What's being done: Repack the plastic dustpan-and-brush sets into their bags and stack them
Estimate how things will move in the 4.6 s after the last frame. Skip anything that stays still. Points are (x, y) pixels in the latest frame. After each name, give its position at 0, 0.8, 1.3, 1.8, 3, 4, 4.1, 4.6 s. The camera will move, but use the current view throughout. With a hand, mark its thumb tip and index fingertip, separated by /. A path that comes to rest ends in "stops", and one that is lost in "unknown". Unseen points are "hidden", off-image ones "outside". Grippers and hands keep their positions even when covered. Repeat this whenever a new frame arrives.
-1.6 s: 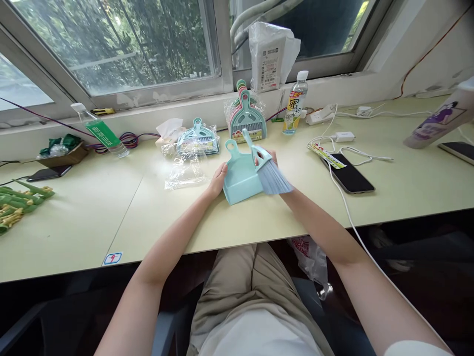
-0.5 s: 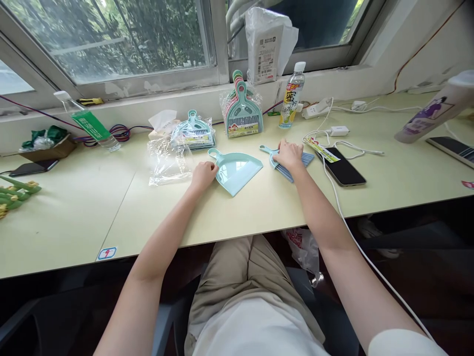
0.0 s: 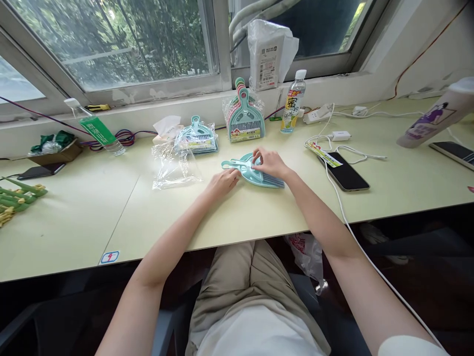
light blue dustpan: (256, 172) (250, 173) (252, 173) (251, 173) (253, 174) (234, 162) (233, 162) (229, 161)
small light blue hand brush: (258, 171) (251, 172) (252, 172) (252, 172) (254, 173) (235, 163) (234, 163) (230, 162)
left hand: (236, 178)/(240, 177) (219, 173)/(228, 161) (226, 175)/(234, 169) (226, 176)/(236, 173) (228, 170)/(235, 164) (223, 160)/(223, 162) (220, 161)/(220, 161) (216, 161)/(216, 159)
right hand: (254, 166)/(253, 157) (241, 172)/(239, 165) (242, 174)/(237, 166) (242, 173)/(237, 167) (242, 169)/(244, 166) (308, 152)/(308, 149) (311, 151)/(307, 150) (315, 153)/(312, 152)

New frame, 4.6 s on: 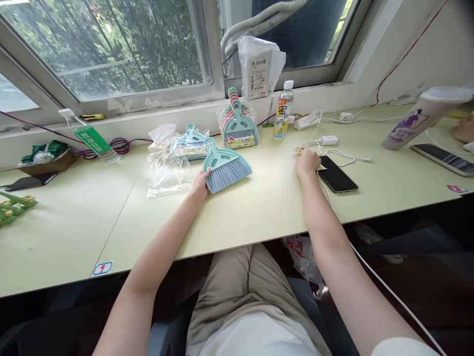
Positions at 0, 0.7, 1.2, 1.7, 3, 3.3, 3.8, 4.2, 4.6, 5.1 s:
light blue dustpan: (224, 167) (226, 167) (223, 166) (222, 165) (225, 162) (226, 161) (230, 158) (230, 159) (225, 167) (225, 167)
small light blue hand brush: (225, 168) (226, 165) (223, 164) (222, 164) (225, 160) (226, 159) (230, 157) (230, 158) (224, 166) (224, 166)
yellow printed label card: (313, 159) (227, 174) (228, 171) (227, 172) (231, 169) (231, 167) (235, 163) (236, 164) (231, 170) (231, 170)
clear plastic bag: (167, 175) (167, 175) (167, 175) (167, 175) (167, 175) (167, 175) (167, 175) (169, 177) (173, 169) (178, 153)
left hand: (211, 167)/(211, 165) (214, 164)/(217, 164) (216, 164)/(218, 162) (219, 171)/(215, 163) (223, 172)/(213, 159) (223, 172)/(213, 159) (210, 162)/(207, 156) (186, 173)/(182, 173) (184, 172)/(186, 170) (189, 167)/(192, 167)
right hand: (306, 157)/(304, 156) (232, 177)/(220, 176) (227, 181)/(218, 173) (226, 178)/(219, 167) (234, 169)/(236, 164) (233, 168)/(236, 164) (237, 165)/(242, 159) (238, 165)/(243, 159) (232, 170)/(236, 164) (231, 171)/(236, 164)

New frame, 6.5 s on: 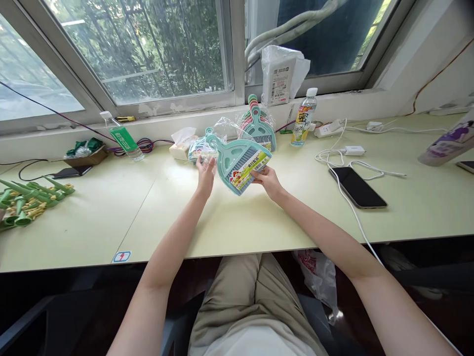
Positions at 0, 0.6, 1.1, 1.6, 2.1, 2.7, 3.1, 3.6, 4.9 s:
light blue dustpan: (241, 163) (243, 164) (245, 161) (246, 156) (248, 156) (242, 157) (230, 157) (235, 165) (244, 166)
small light blue hand brush: (241, 162) (243, 162) (245, 159) (246, 155) (248, 156) (242, 156) (229, 155) (235, 163) (244, 165)
yellow printed label card: (248, 169) (250, 170) (251, 168) (252, 166) (253, 166) (246, 166) (234, 162) (237, 170) (247, 177)
clear plastic bag: (224, 142) (236, 145) (241, 143) (245, 148) (247, 154) (243, 159) (230, 159) (236, 166) (245, 169)
left hand: (213, 157)/(200, 150) (235, 172)/(237, 168) (243, 178)/(244, 172) (249, 181)/(253, 174) (245, 174)/(245, 168) (235, 172)/(233, 165) (220, 168)/(221, 164) (223, 173)/(227, 170) (237, 178)/(235, 170)
right hand: (250, 171)/(252, 169) (251, 172)/(251, 170) (251, 169)/(254, 168) (254, 167)/(256, 166) (253, 168)/(257, 166) (257, 159)/(255, 170) (262, 168)/(256, 156) (260, 166)/(255, 168) (257, 169)/(259, 162)

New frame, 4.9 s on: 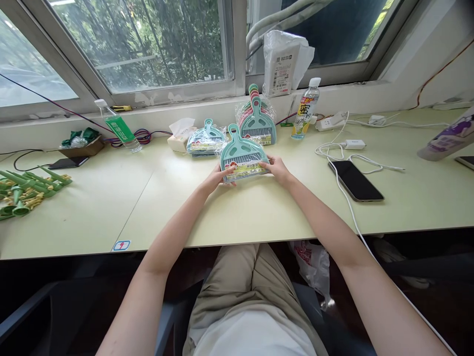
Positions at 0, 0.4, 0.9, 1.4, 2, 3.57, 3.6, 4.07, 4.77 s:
light blue dustpan: (243, 158) (246, 149) (242, 150) (234, 155) (204, 141) (206, 136) stops
small light blue hand brush: (243, 157) (246, 149) (242, 150) (234, 155) (204, 140) (206, 135) stops
yellow printed label card: (245, 169) (246, 161) (238, 161) (229, 164) (201, 148) (205, 142) stops
clear plastic bag: (244, 161) (246, 152) (241, 153) (234, 157) (205, 143) (205, 137) stops
mint green dustpan: (258, 127) (258, 127) (258, 127) (258, 127) (258, 127) (258, 127) (258, 127) (263, 143) (242, 159)
small mint green hand brush: (258, 128) (258, 128) (258, 128) (258, 128) (258, 128) (258, 128) (258, 128) (263, 144) (243, 161)
yellow printed label card: (260, 139) (260, 139) (260, 139) (260, 139) (260, 139) (260, 139) (260, 139) (263, 156) (245, 173)
clear plastic bag: (258, 130) (258, 130) (258, 130) (258, 130) (258, 130) (258, 130) (258, 130) (263, 145) (243, 163)
left hand: (236, 170)/(234, 162) (236, 167)/(231, 154) (219, 160)/(218, 149) (192, 149)/(189, 149) (184, 144)/(186, 148) (206, 155)/(212, 147) (206, 155)/(212, 147) (206, 155)/(212, 146) (232, 158)/(230, 155)
right hand: (256, 162)/(258, 155) (260, 156)/(264, 152) (252, 165)/(256, 160) (247, 168)/(251, 162) (218, 145)/(221, 139) (279, 130)/(282, 133) (276, 132)/(279, 134) (282, 146)/(282, 150) (261, 156)/(259, 158)

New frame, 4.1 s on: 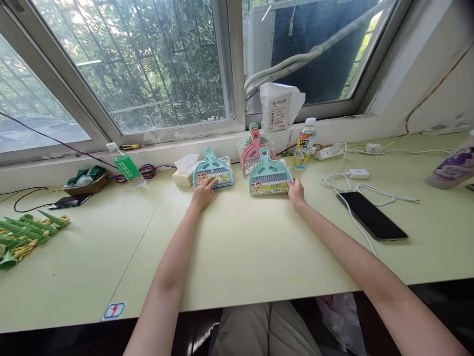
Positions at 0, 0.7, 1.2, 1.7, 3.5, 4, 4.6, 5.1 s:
mint green dustpan: (270, 176) (250, 196) (236, 192) (246, 200) (237, 189) (241, 191) (250, 193) (239, 205)
small mint green hand brush: (270, 177) (251, 197) (237, 193) (246, 200) (238, 190) (242, 192) (251, 194) (240, 206)
yellow printed label card: (270, 188) (255, 210) (243, 205) (250, 215) (298, 182) (327, 196) stops
clear plastic bag: (270, 179) (252, 200) (238, 196) (247, 204) (239, 194) (243, 195) (251, 197) (236, 206)
left hand: (212, 189)/(218, 179) (240, 195)/(237, 190) (228, 193)/(226, 191) (237, 197)/(235, 196) (220, 188)/(224, 187) (223, 189)/(229, 188) (228, 189)/(236, 190) (206, 195)/(212, 193)
right hand: (288, 178)/(288, 181) (268, 190)/(267, 192) (252, 207)/(250, 202) (255, 203)/(250, 202) (311, 188)/(304, 186) (270, 189)/(265, 190) (261, 196)/(263, 193) (254, 203)/(255, 195)

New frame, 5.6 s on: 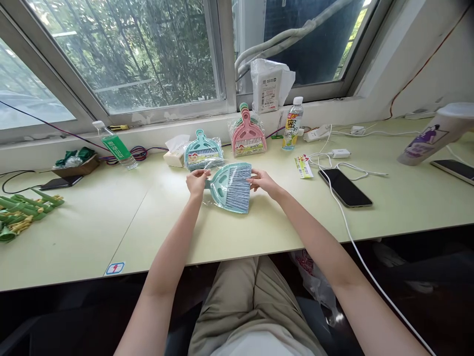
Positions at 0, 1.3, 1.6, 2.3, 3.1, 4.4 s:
mint green dustpan: (230, 187) (248, 189) (253, 191) (229, 177) (234, 186) (263, 191)
small mint green hand brush: (230, 187) (245, 190) (248, 191) (262, 188) (275, 185) (263, 191)
clear plastic bag: (221, 185) (173, 190) stops
left hand: (209, 170)/(207, 171) (235, 177)/(238, 176) (237, 176)/(242, 176) (212, 171)/(217, 172) (214, 178)/(215, 184) (233, 189)/(239, 184)
right hand: (244, 180)/(242, 173) (246, 176)/(245, 179) (250, 171)/(249, 179) unknown

